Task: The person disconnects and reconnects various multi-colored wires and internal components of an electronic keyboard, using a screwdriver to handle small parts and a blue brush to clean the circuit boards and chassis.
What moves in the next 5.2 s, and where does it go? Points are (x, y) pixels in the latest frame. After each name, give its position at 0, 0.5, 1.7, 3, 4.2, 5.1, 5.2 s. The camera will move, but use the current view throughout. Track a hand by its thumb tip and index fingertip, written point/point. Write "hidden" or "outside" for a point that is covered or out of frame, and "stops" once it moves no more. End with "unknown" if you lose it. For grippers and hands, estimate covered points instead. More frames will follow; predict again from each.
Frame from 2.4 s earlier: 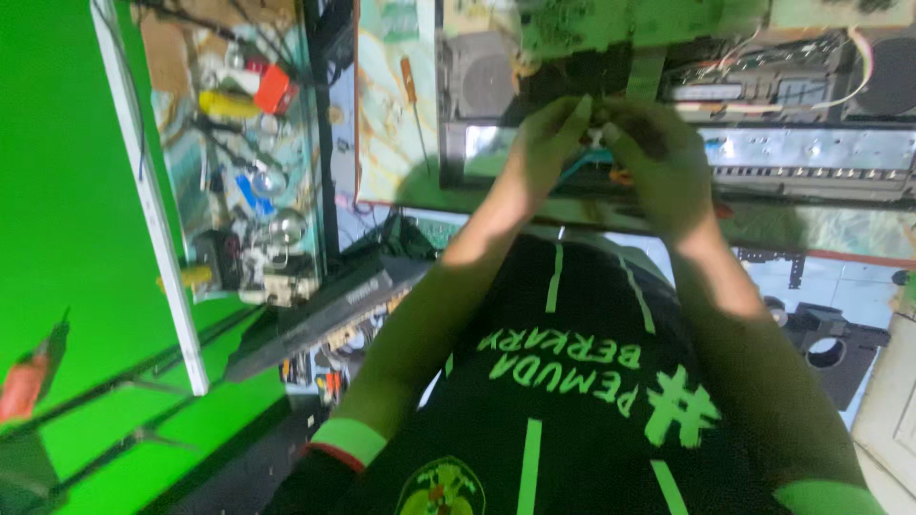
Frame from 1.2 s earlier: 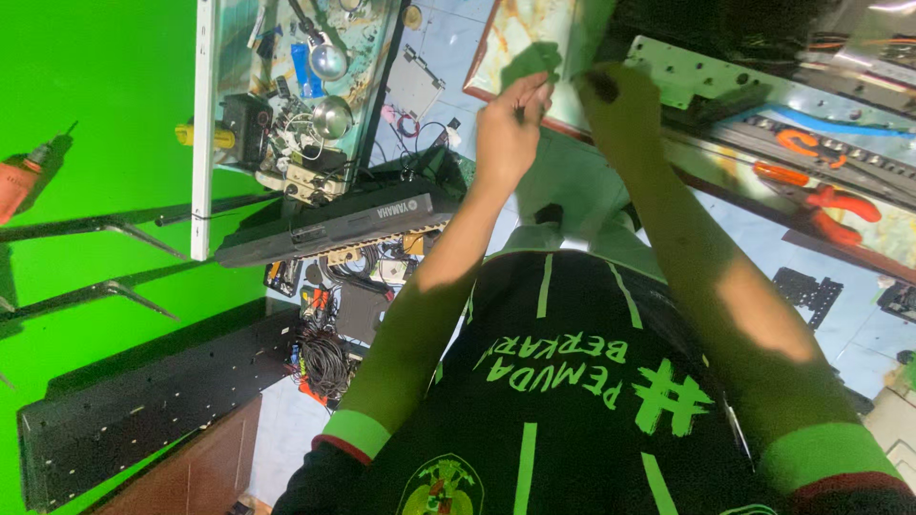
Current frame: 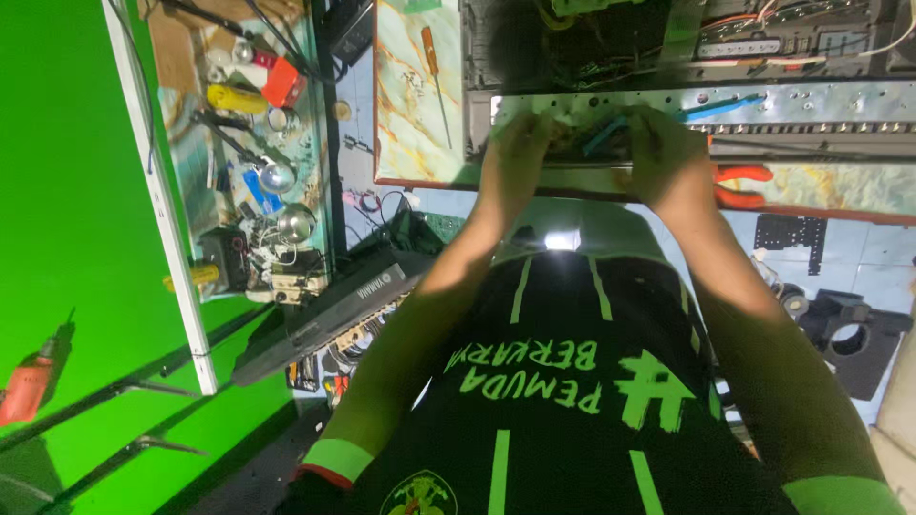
thin yellow wire with brown tape: (552, 20) (498, 63) (468, 92) (475, 87) (462, 75) (476, 67) (477, 65)
left hand: (549, 135)/(553, 130) (485, 84)/(467, 64) (484, 98)/(487, 95) (482, 87)/(491, 91) (471, 81)/(478, 80) (492, 75)/(495, 72) (494, 73)/(499, 70)
right hand: (631, 128)/(626, 115) (544, 113)/(547, 106) (508, 99)/(510, 94) (536, 82)/(535, 71) (496, 84)/(502, 80) (513, 74)/(516, 67) (511, 76)/(515, 67)

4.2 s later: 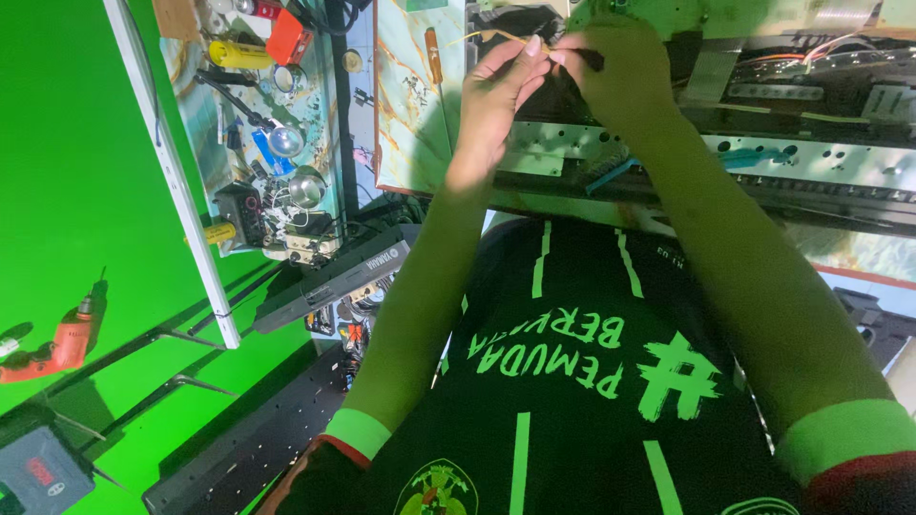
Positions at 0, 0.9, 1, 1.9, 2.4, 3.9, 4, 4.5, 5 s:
thin yellow wire with brown tape: (518, 40) (537, 32) (538, 30) (623, 20) (685, 27) (711, 10) (709, 11) (726, 25) (713, 24)
left hand: (530, 49)/(535, 47) (555, 44)/(556, 39) (558, 42)/(562, 37) (611, 31)/(615, 22) (662, 13)/(667, 6) outside outside (719, 9)/outside (712, 11)/(707, 16)
right hand: (560, 56)/(566, 51) (581, 45)/(584, 36) (578, 48)/(583, 36) (650, 27)/(654, 28) (691, 35)/(683, 37) (744, 46)/(738, 42) (743, 46)/(744, 42) (755, 29)/(753, 34) (727, 34)/(726, 26)

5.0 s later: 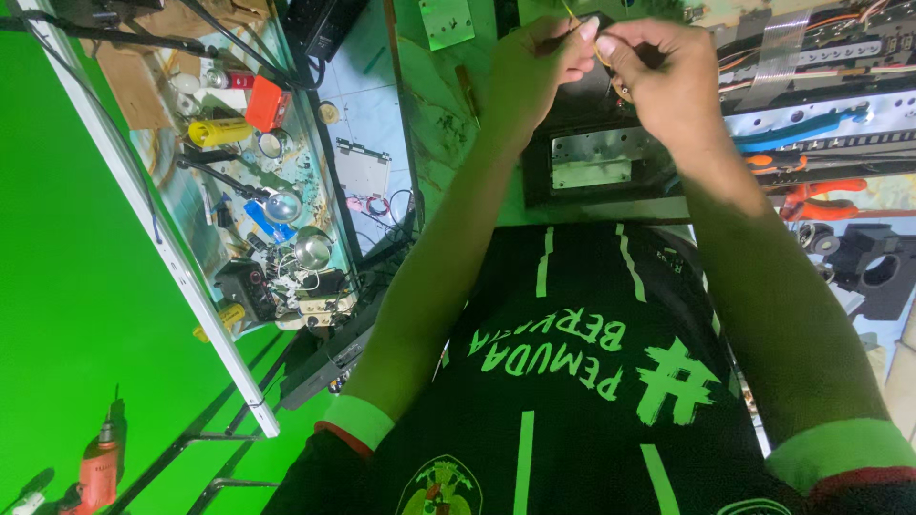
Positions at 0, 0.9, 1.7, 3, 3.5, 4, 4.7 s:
thin yellow wire with brown tape: (593, 37) (618, 28) (619, 24) (623, 19) (624, 29) (616, 47) (547, 75)
left hand: (587, 27)/(590, 31) (612, 64)/(615, 34) (613, 49)/(607, 41) (623, 28)/(616, 20) (621, 31)/(613, 22) (584, 38)/(590, 29) (513, 131)/(510, 112)
right hand: (603, 44)/(602, 37) (634, 14)/(630, 32) (629, 20)/(627, 24) (640, 2)/(628, 7) outside/(630, 11) outside (518, 112)/(520, 122)

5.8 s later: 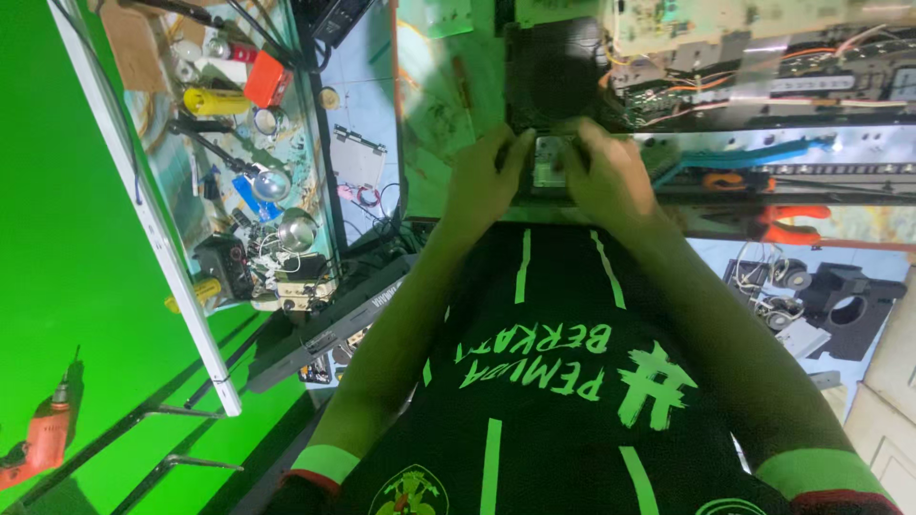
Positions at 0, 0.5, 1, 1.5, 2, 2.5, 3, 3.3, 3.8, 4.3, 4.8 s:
thin yellow wire with brown tape: (613, 60) (613, 60) (560, 35) (544, 64) (531, 71) (530, 67) (522, 63) (527, 60) stops
left hand: (526, 144)/(521, 143) (555, 67)/(547, 50) (536, 61)/(538, 50) (529, 98)/(526, 94) (534, 105)/(533, 97) (551, 118)/(546, 113) stops
right hand: (561, 152)/(564, 137) (570, 102)/(579, 79) (557, 101)/(560, 89) (548, 98)/(542, 104) (545, 109)/(545, 103) (551, 97)/(553, 96) (538, 103)/(541, 101) (544, 97)/(546, 96) (537, 98)/(538, 101) (552, 79)/(546, 81) (536, 93)/(538, 93)

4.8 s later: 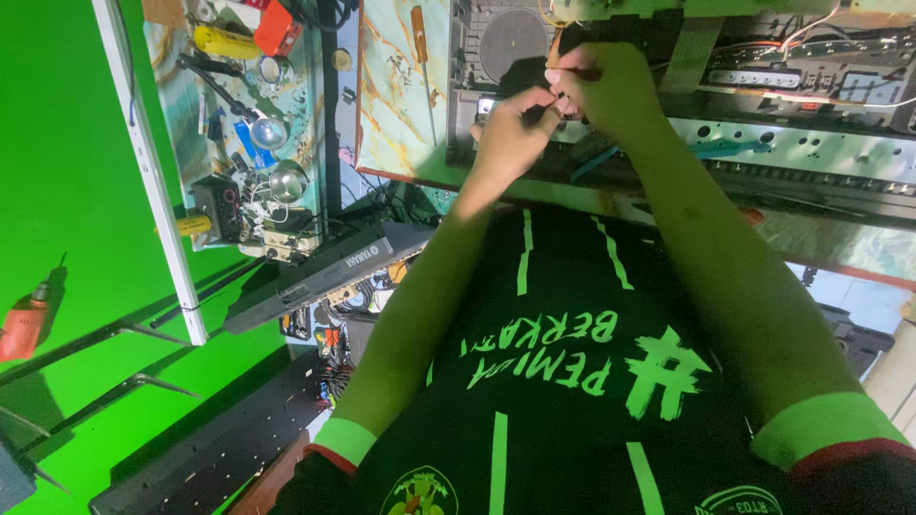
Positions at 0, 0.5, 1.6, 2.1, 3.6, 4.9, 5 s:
thin yellow wire with brown tape: (554, 51) (568, 46) (579, 54) (579, 48) (583, 25) stops
left hand: (562, 108)/(560, 101) (552, 98)/(553, 90) (553, 90)/(552, 90) (554, 87)/(552, 84) (534, 43)/(534, 39) (541, 57)/(542, 50) (539, 60)/(541, 50)
right hand: (551, 80)/(553, 80) (559, 74)/(556, 78) (566, 69)/(560, 73) (559, 63)/(557, 71) (557, 39)/(548, 40) (564, 31)/(561, 39) (565, 32)/(562, 42)

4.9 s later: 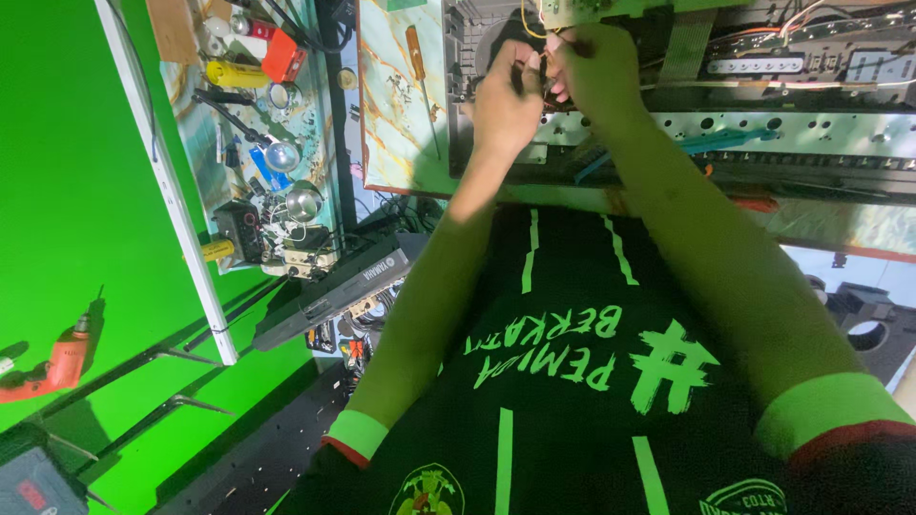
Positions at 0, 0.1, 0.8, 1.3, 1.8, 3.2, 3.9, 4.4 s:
thin yellow wire with brown tape: (538, 39) (537, 41) (507, 31) (507, 31) (507, 31) (507, 31) outside outside
left hand: (531, 68)/(532, 62) (529, 71)/(530, 62) (520, 70)/(516, 57) (539, 138)/(536, 125) (512, 114)/(510, 116) (600, 52)/(602, 42) (568, 45)/(569, 41) (570, 43)/(575, 53)
right hand: (552, 42)/(550, 50) (553, 43)/(551, 53) (567, 80)/(564, 85) (548, 123)/(546, 117) (555, 134)/(547, 125) (635, 68)/(648, 43) (590, 48)/(589, 41) (584, 39)/(586, 35)

